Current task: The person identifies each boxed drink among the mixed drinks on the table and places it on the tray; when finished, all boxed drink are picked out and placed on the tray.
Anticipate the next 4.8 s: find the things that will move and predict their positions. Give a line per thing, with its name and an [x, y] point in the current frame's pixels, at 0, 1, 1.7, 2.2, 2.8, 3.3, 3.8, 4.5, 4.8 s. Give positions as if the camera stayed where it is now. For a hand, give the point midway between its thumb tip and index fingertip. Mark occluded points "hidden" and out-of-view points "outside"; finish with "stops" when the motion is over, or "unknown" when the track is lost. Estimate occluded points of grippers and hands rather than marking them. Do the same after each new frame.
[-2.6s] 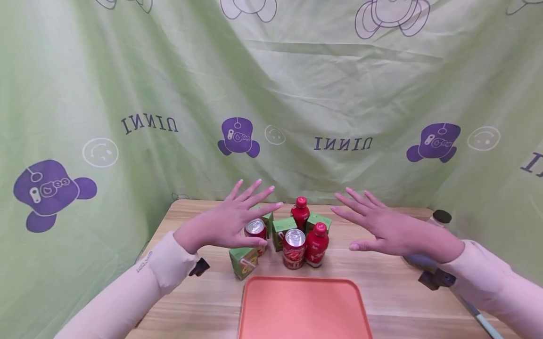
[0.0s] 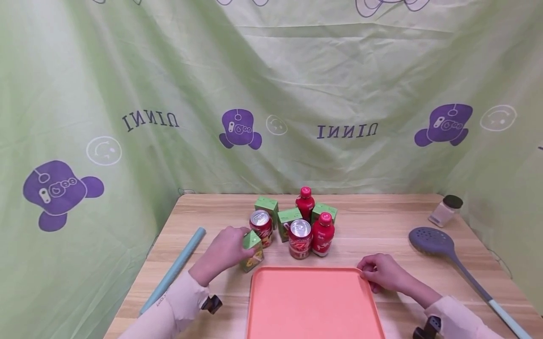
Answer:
green juice box: [251, 251] [242, 253] [251, 254] [260, 259] [269, 266] [270, 270] stops
left hand: [252, 247] [243, 244] [255, 248] [263, 254] [273, 262] [274, 266] [274, 267] [260, 203] [260, 200]

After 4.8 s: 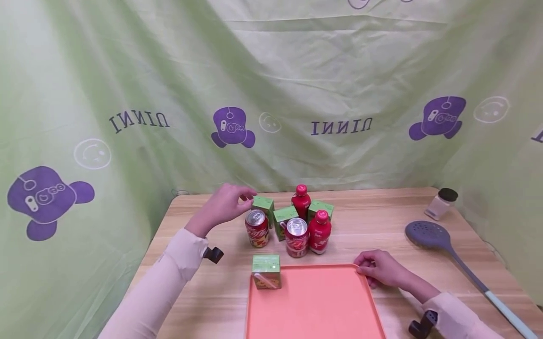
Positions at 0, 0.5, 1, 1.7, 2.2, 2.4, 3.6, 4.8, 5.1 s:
green juice box: [264, 210] [264, 210] [264, 210] [263, 209] [261, 208] [260, 207] [252, 197] [296, 241] [304, 257]
left hand: [254, 200] [255, 199] [259, 202] [260, 203] [258, 203] [257, 203] [250, 189] [298, 236] [308, 252]

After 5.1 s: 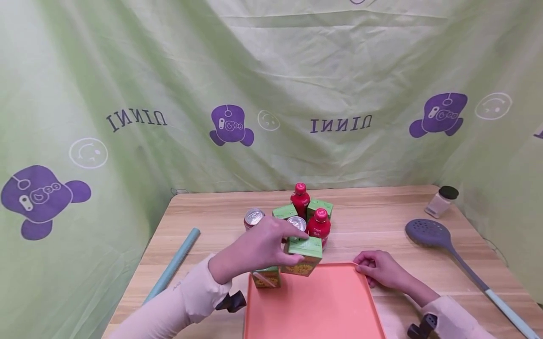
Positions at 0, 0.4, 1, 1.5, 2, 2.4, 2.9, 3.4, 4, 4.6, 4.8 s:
green juice box: [302, 256] [307, 261] [307, 263] [308, 266] stops
left hand: [307, 251] [314, 254] [314, 257] [316, 260] [316, 262] [311, 264] [313, 264] [301, 220] [285, 202] [286, 208] [286, 209]

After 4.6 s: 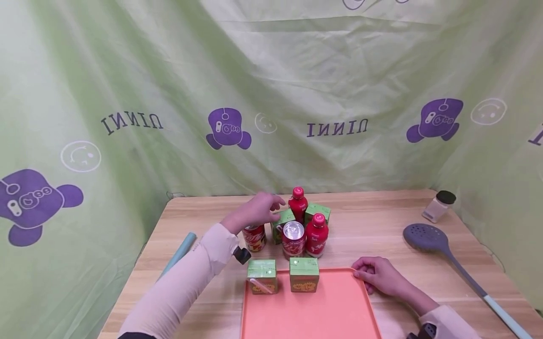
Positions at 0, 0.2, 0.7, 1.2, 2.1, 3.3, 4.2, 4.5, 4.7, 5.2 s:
green juice box: [283, 222] [283, 222] [282, 222] [283, 222] [283, 223] [279, 224] [278, 212] [279, 208] [283, 208] [308, 218]
left hand: [283, 212] [283, 214] [284, 217] [286, 219] [287, 220] [282, 216] [277, 202] [277, 199] [281, 198] [303, 212]

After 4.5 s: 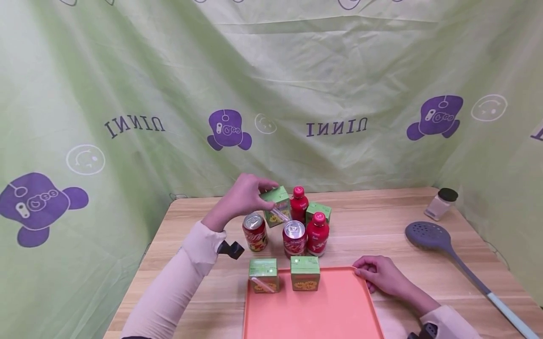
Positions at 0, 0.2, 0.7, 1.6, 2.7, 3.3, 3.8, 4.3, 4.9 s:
green juice box: [277, 206] [279, 206] [299, 216] [345, 246] [346, 269] stops
left hand: [277, 198] [280, 197] [302, 211] [350, 243] [356, 266] [357, 267] [355, 268] [356, 269] [356, 253]

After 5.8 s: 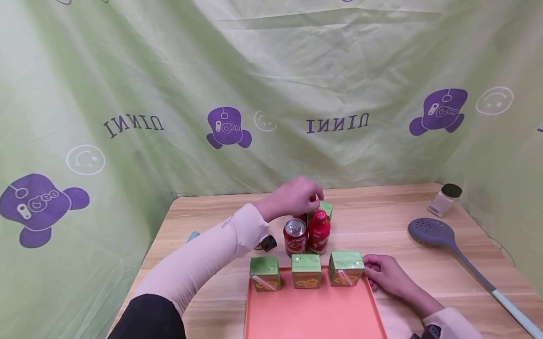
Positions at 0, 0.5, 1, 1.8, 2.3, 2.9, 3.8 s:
green juice box: [324, 210] [324, 210] [323, 209] [323, 209] [323, 209] [326, 208] [328, 182]
left hand: [321, 203] [327, 196] [328, 205] [330, 207] [331, 208] [333, 205] [337, 175]

